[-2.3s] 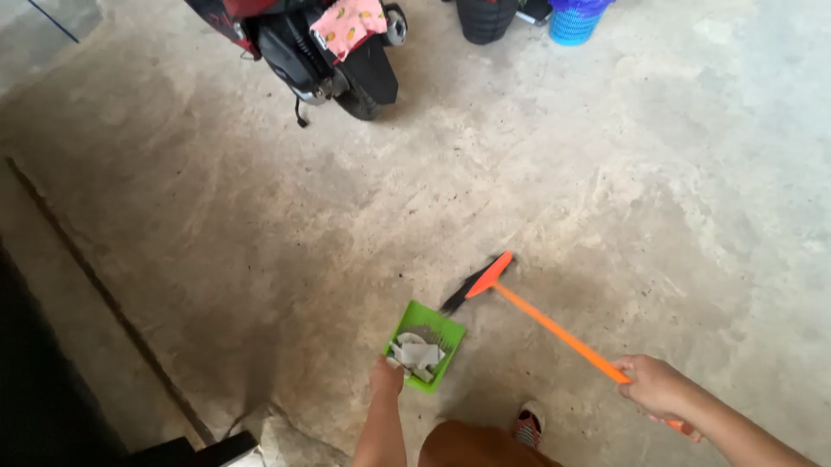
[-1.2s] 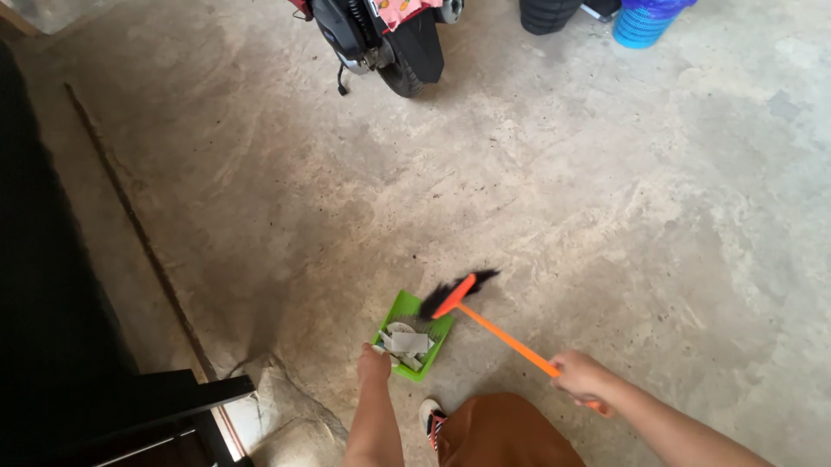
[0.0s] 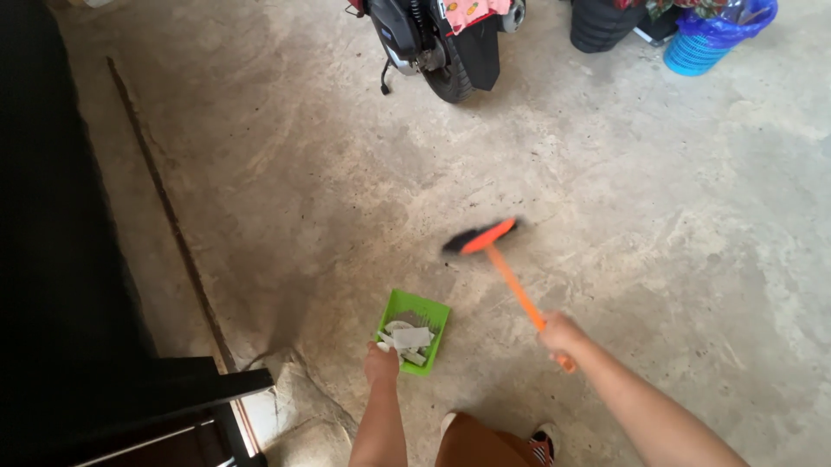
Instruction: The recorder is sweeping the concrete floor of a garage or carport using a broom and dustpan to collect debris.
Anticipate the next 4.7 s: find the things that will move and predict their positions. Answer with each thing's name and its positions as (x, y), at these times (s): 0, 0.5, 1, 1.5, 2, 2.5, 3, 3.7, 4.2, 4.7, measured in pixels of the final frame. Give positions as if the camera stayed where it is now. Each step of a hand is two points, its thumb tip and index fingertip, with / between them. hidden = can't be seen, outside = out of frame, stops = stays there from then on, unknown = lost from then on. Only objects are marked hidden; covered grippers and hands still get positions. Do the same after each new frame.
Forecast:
orange broom with black bristles: (504, 270) (519, 260) (585, 151) (542, 193) (548, 188) (522, 130) (470, 167) (442, 185) (474, 161) (498, 168)
green dustpan with long white handle: (412, 332) (431, 325) (455, 274) (480, 223) (482, 222) (457, 219) (432, 208) (389, 206) (397, 206) (417, 191)
left hand: (394, 346)/(374, 343) (410, 328)/(392, 329) (433, 281)/(418, 285) (466, 223)/(451, 225) (477, 224)/(458, 223) (434, 205)/(421, 204) (405, 203)/(393, 197) (372, 218)/(359, 214) (379, 222)/(365, 218) (400, 198)/(384, 194)
right hand: (541, 333)/(538, 326) (616, 338)/(611, 321) (616, 212)/(614, 210) (640, 223)/(629, 222) (604, 224)/(602, 227) (563, 185)/(562, 185) (550, 215)/(547, 211) (498, 214)/(496, 216) (513, 204)/(513, 205) (577, 217)/(574, 218)

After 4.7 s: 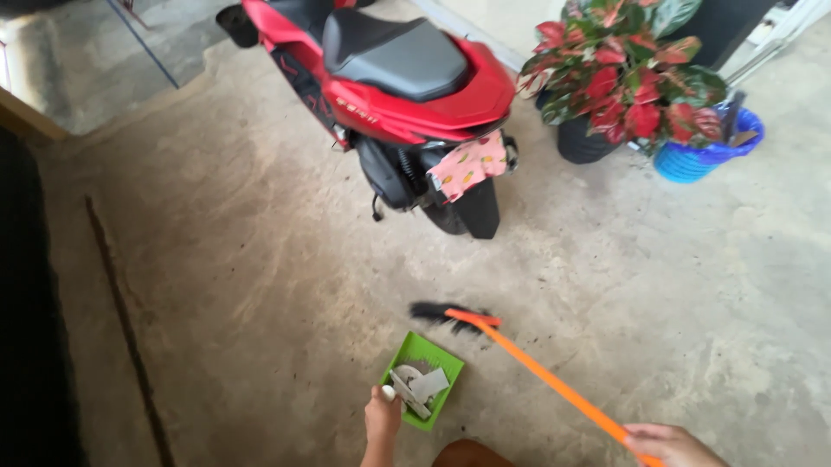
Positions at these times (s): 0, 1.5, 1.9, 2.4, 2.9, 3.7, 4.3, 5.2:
orange broom with black bristles: (515, 353) (806, 279) outside outside outside outside outside outside
green dustpan with long white handle: (421, 380) (760, 220) (791, 169) outside outside (814, 64) (785, 75) (820, 66)
left hand: (400, 393)/(382, 385) (723, 189)/(696, 183) (767, 135)/(741, 127) outside/(802, 72) (815, 40)/(786, 54) (688, 71)/(681, 89) (667, 97)/(674, 110) (711, 65)/(703, 82)
right hand: (626, 440)/(621, 432) outside outside outside outside outside outside outside

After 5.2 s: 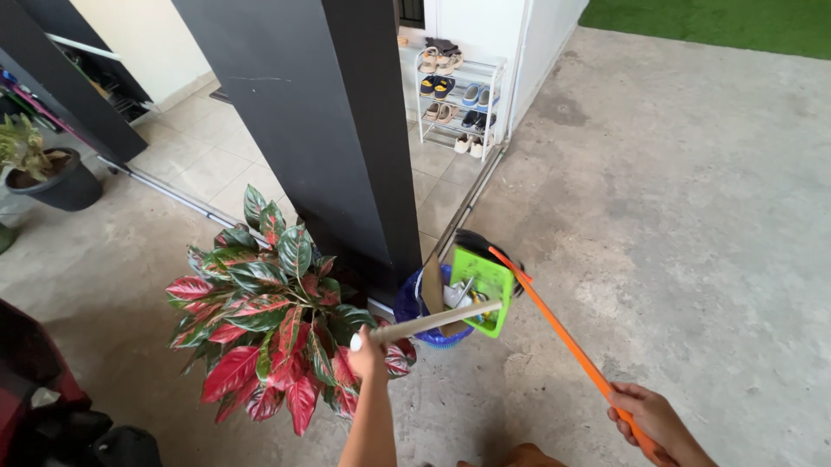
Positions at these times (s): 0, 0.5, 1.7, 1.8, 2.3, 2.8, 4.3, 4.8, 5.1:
orange broom with black bristles: (545, 313) (562, 337) (555, 339) (558, 345) (591, 334) (577, 330) (538, 367) (541, 353) (548, 320)
green dustpan with long white handle: (479, 293) (489, 326) (483, 352) (483, 355) (482, 370) (490, 398) outside (426, 426) (424, 427)
left hand: (363, 323)/(369, 336) (418, 303)/(403, 311) (452, 358)/(437, 349) (453, 357)/(438, 349) (451, 378)/(436, 365) (449, 426)/(431, 412) outside (372, 457)/(356, 444) (371, 450)/(355, 441)
right hand: (610, 395)/(603, 392) (614, 412)/(612, 412) (679, 421)/(673, 417) (692, 438)/(686, 432) (726, 419)/(716, 419) (633, 375)/(628, 377) outside outside/(632, 451) (666, 455)/(658, 423)

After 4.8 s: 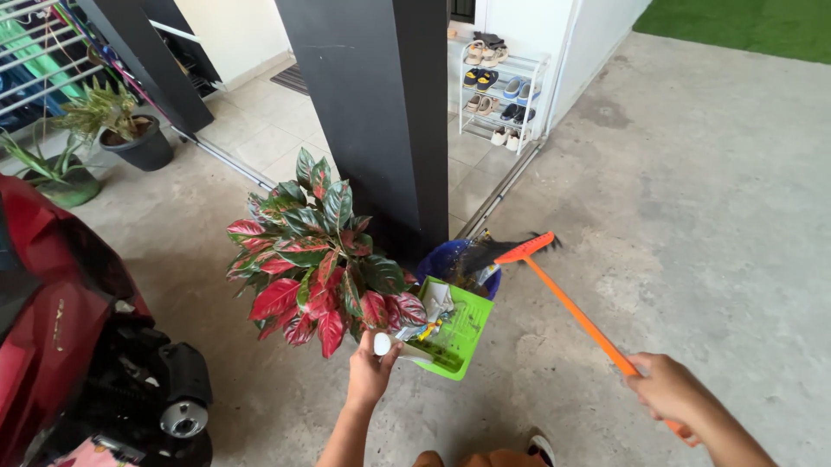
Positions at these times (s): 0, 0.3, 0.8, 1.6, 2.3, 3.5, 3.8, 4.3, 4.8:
orange broom with black bristles: (552, 287) (562, 260) (519, 291) (574, 260) (604, 253) (556, 264) stops
green dustpan with long white handle: (445, 328) (444, 331) (438, 334) (490, 283) (504, 254) (487, 243) (493, 243) (496, 235) (489, 242)
left hand: (399, 344)/(386, 334) (398, 341)/(386, 334) (394, 343)/(382, 333) (411, 277)/(399, 273) (388, 340)/(400, 349) (361, 335)/(376, 342) (361, 340)/(375, 346) (356, 337)/(371, 339) (355, 340)/(368, 344)
right hand: (631, 384)/(622, 372) (651, 372)/(649, 352) (581, 374)/(575, 362) (627, 357)/(630, 344) (670, 350)/(672, 340) (634, 353)/(629, 342) (639, 355)/(633, 344) (635, 348)/(636, 337) (659, 366)/(658, 351)

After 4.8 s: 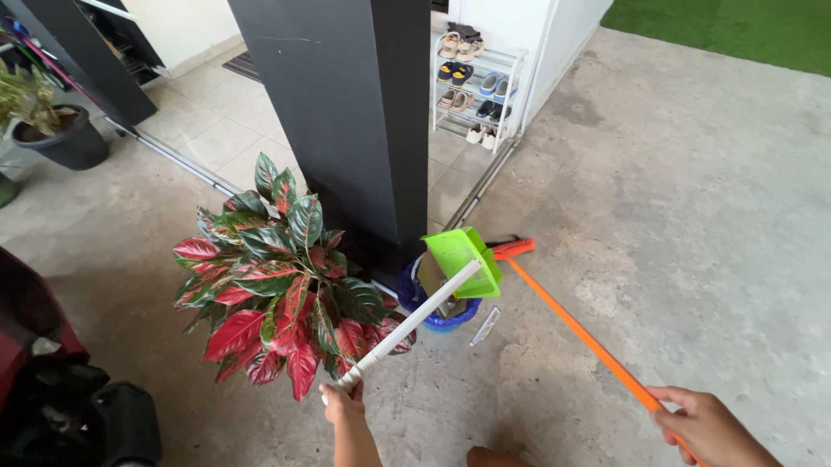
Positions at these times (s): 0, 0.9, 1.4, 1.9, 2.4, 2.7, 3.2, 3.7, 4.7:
orange broom with black bristles: (541, 292) (554, 294) (551, 301) (595, 317) (619, 349) (604, 371) (590, 305) (569, 325) (579, 332)
green dustpan with long white handle: (465, 263) (467, 265) (469, 264) (492, 288) (525, 371) (484, 399) (489, 387) (500, 378) (486, 391)
long white wrapper strip: (484, 327) (484, 327) (484, 327) (484, 327) (484, 327) (484, 327) (484, 327) (484, 327) (464, 392)
left hand: (320, 381)/(336, 382) (313, 376)/(332, 377) (308, 373)/(328, 375) (341, 344)/(341, 347) (454, 342)/(439, 340) (464, 363)/(446, 351) (484, 366)/(467, 357) (492, 382)/(470, 376) (481, 400)/(462, 387)
right hand: (654, 416)/(650, 395) (644, 427)/(640, 403) (640, 443)/(635, 418) (667, 421)/(662, 407) (681, 447)/(676, 443) (652, 462)/(647, 459) (621, 375)/(616, 373) (606, 390)/(606, 394) (635, 413)/(630, 407)

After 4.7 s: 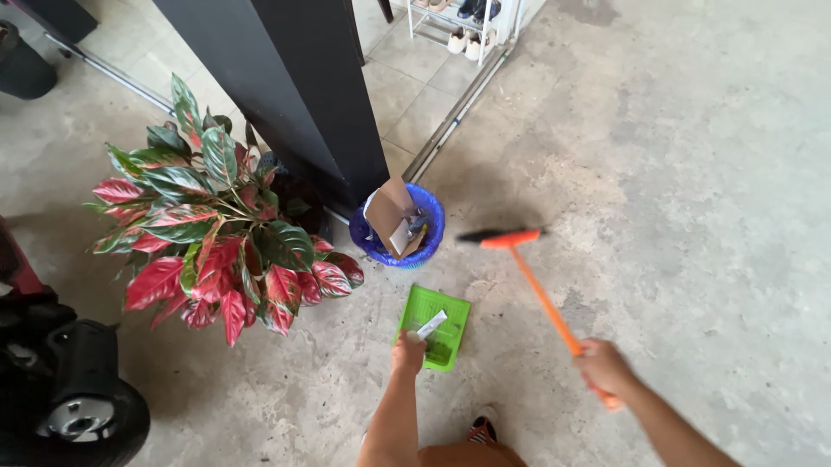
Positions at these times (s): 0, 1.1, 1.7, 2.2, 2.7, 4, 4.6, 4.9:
orange broom with black bristles: (528, 274) (501, 363) (490, 316) (497, 306) (457, 342) (498, 342) (476, 345) (438, 409)
green dustpan with long white handle: (432, 330) (420, 360) (404, 362) (398, 367) (397, 371) (380, 399) (377, 407) (375, 409)
long white wrapper strip: (431, 324) hidden (415, 356) (411, 361) (410, 364) (399, 386) stops
left hand: (426, 338)/(409, 326) (406, 368)/(390, 361) (392, 373)/(373, 362) (379, 376)/(363, 370) (382, 383)/(351, 372) (364, 415)/(352, 403) (364, 424)/(336, 404) (365, 422)/(348, 409)
right hand: (573, 358)/(571, 352) (589, 436)/(585, 434) (539, 376)/(538, 375) (566, 383)/(560, 371) (528, 399)/(524, 399) (537, 422)/(534, 415) (519, 439)/(519, 431) outside

